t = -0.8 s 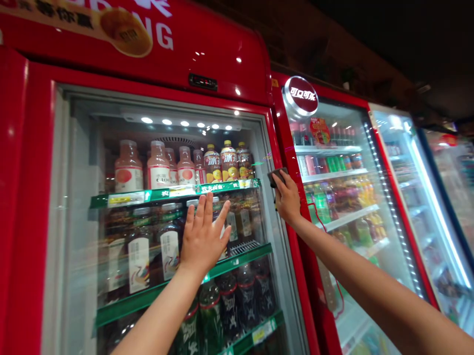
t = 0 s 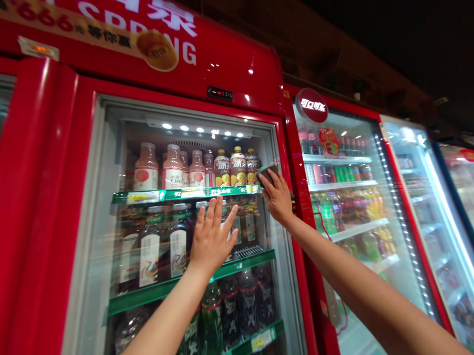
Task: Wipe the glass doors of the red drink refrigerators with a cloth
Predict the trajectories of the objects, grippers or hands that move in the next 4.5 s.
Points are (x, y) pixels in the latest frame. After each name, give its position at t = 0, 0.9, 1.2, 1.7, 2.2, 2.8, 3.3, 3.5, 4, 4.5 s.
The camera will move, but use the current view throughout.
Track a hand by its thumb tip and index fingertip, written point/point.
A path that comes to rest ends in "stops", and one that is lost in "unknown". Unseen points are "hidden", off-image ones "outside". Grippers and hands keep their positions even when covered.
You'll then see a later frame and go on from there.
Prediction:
dark gray cleaning cloth: (267, 176) (257, 181) (257, 200) (225, 213) (198, 215) (191, 210) (167, 211) (138, 198) (93, 209) (79, 215)
left hand: (237, 230)/(239, 205) (220, 245)/(221, 217) (167, 265)/(169, 235) (159, 269)/(159, 239) (159, 271)/(159, 240) (159, 275)/(160, 244) (88, 326)/(117, 281) (73, 337)/(92, 287) (80, 330)/(96, 290) (76, 344)/(91, 304)
right hand: (266, 191)/(260, 177) (256, 195)/(250, 180) (257, 213)/(246, 201) (229, 225)/(215, 215) (201, 226)/(183, 218) (195, 225)/(178, 215) (169, 227)/(149, 219) (141, 218)/(122, 204) (97, 231)/(71, 221) (83, 243)/(48, 233)

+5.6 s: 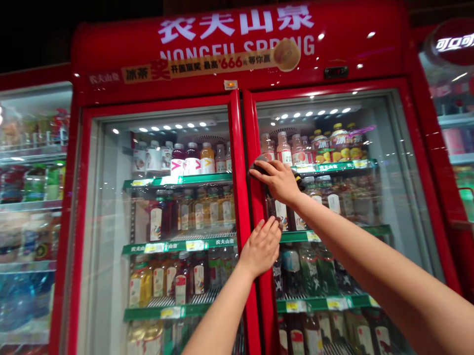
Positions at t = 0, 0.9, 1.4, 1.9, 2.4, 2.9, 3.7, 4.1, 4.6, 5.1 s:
dark gray cleaning cloth: (262, 166) (283, 175) (298, 170) (322, 166) (346, 163) (365, 164) (421, 156) (426, 169) (422, 180) (412, 167)
left hand: (278, 245)/(283, 228) (280, 243)/(283, 223) (282, 242)/(286, 222) (305, 238)/(309, 215) (349, 230)/(350, 207) (366, 226)/(368, 204) unknown
right hand: (265, 183)/(249, 176) (285, 193)/(274, 182) (300, 186)/(288, 173) (326, 181)/(313, 169) (351, 177)/(338, 164) (369, 178)/(356, 165) (419, 169)/(410, 153) (426, 178)/(416, 162) (429, 193)/(411, 178) (451, 163)/(411, 157)

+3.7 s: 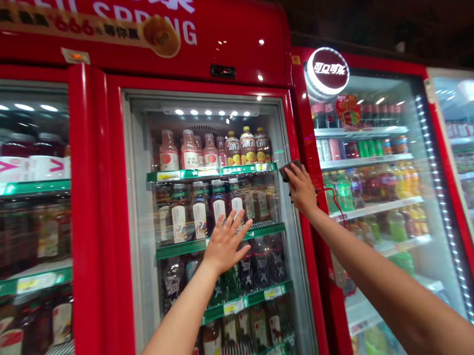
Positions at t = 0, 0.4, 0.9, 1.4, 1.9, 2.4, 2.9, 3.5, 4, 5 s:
dark gray cleaning cloth: (290, 172) (294, 183) (292, 193) (281, 182) (284, 179) (271, 189) (242, 209) (241, 230) (224, 234) (204, 233)
right hand: (291, 183)/(282, 169) (295, 192)/(287, 177) (296, 205)/(284, 192) (302, 180)/(287, 172) (303, 217)/(293, 204) (306, 220)/(293, 207) (304, 223)/(295, 210) (299, 223)/(290, 211) (252, 257)/(239, 244) (239, 267)/(232, 247)

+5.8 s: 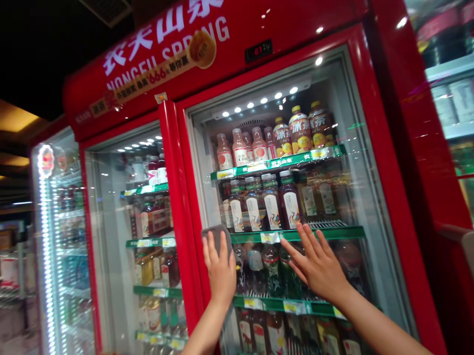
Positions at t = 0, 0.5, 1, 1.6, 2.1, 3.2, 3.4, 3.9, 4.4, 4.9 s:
dark gray cleaning cloth: (216, 242) (209, 248) (212, 265) (191, 262) (193, 254) (216, 247) (227, 232) (229, 227) (249, 232) (280, 226)
left hand: (228, 247)/(222, 228) (219, 254)/(212, 235) (219, 275)/(217, 254) (200, 273)/(199, 251) (204, 266)/(202, 244) (228, 262)/(223, 244) (241, 255)/(234, 236) (244, 248)/(236, 229) (266, 255)/(260, 233) (293, 255)/(293, 229)
right hand: (287, 262)/(283, 240) (288, 267)/(282, 244) (288, 267)/(279, 245) (288, 270)/(279, 249) (291, 266)/(280, 247) (294, 260)/(281, 241) (294, 260)/(281, 241) (294, 260)/(281, 240) (306, 265)/(288, 243) (388, 282)/(357, 265)

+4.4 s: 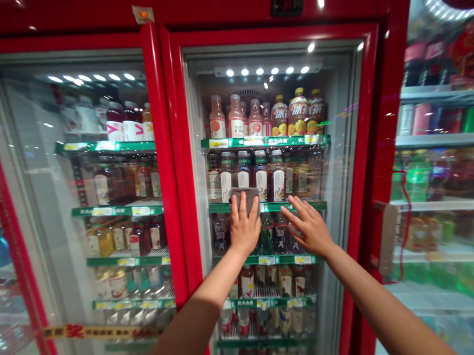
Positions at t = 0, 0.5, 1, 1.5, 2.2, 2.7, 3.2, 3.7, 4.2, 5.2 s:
dark gray cleaning cloth: (244, 200) (272, 196) (283, 190) (299, 206) (323, 193) (342, 189) (356, 198) (335, 207) (321, 224) (293, 227)
left hand: (257, 220)/(258, 200) (279, 219)/(285, 198) (291, 215)/(297, 193) (306, 231)/(314, 209) (322, 218)/(336, 199) (339, 215)/(358, 199) (354, 220)/(371, 206) (337, 225)/(354, 210) (323, 240)/(336, 221) (296, 242)/(304, 223)
right hand: (290, 226)/(281, 209) (341, 234)/(324, 225) (340, 233)/(325, 222) (364, 232)/(348, 223) (371, 230)/(355, 225) (379, 235)/(364, 230) (389, 236)/(377, 231) (391, 239)/(379, 233) (376, 242)/(363, 235) (334, 244)/(321, 231)

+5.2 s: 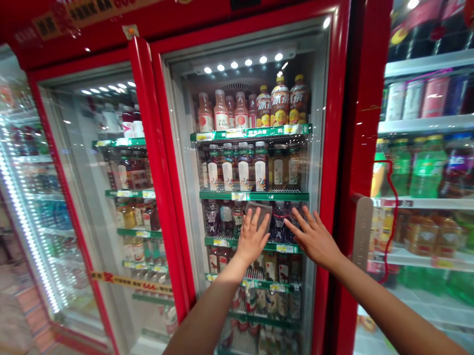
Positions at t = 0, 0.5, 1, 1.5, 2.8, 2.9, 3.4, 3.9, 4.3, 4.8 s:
dark gray cleaning cloth: (258, 216) (249, 222) (230, 222) (223, 222) (185, 230) (185, 235) (188, 245) (189, 243) (205, 241) (173, 239)
left hand: (263, 230)/(266, 213) (246, 235)/(256, 222) (226, 234)/(236, 220) (223, 233)/(228, 218) (196, 235)/(187, 220) (198, 240)/(189, 224) (199, 252)/(192, 235) (199, 251)/(192, 236) (203, 251)/(213, 240) (178, 249)/(180, 231)
right hand: (298, 236)/(285, 222) (291, 238)/(282, 223) (278, 242)/(262, 230) (248, 238)/(241, 220) (249, 240)/(240, 224) (250, 240)/(240, 224) (248, 243)/(235, 226) (230, 263)/(223, 246) stops

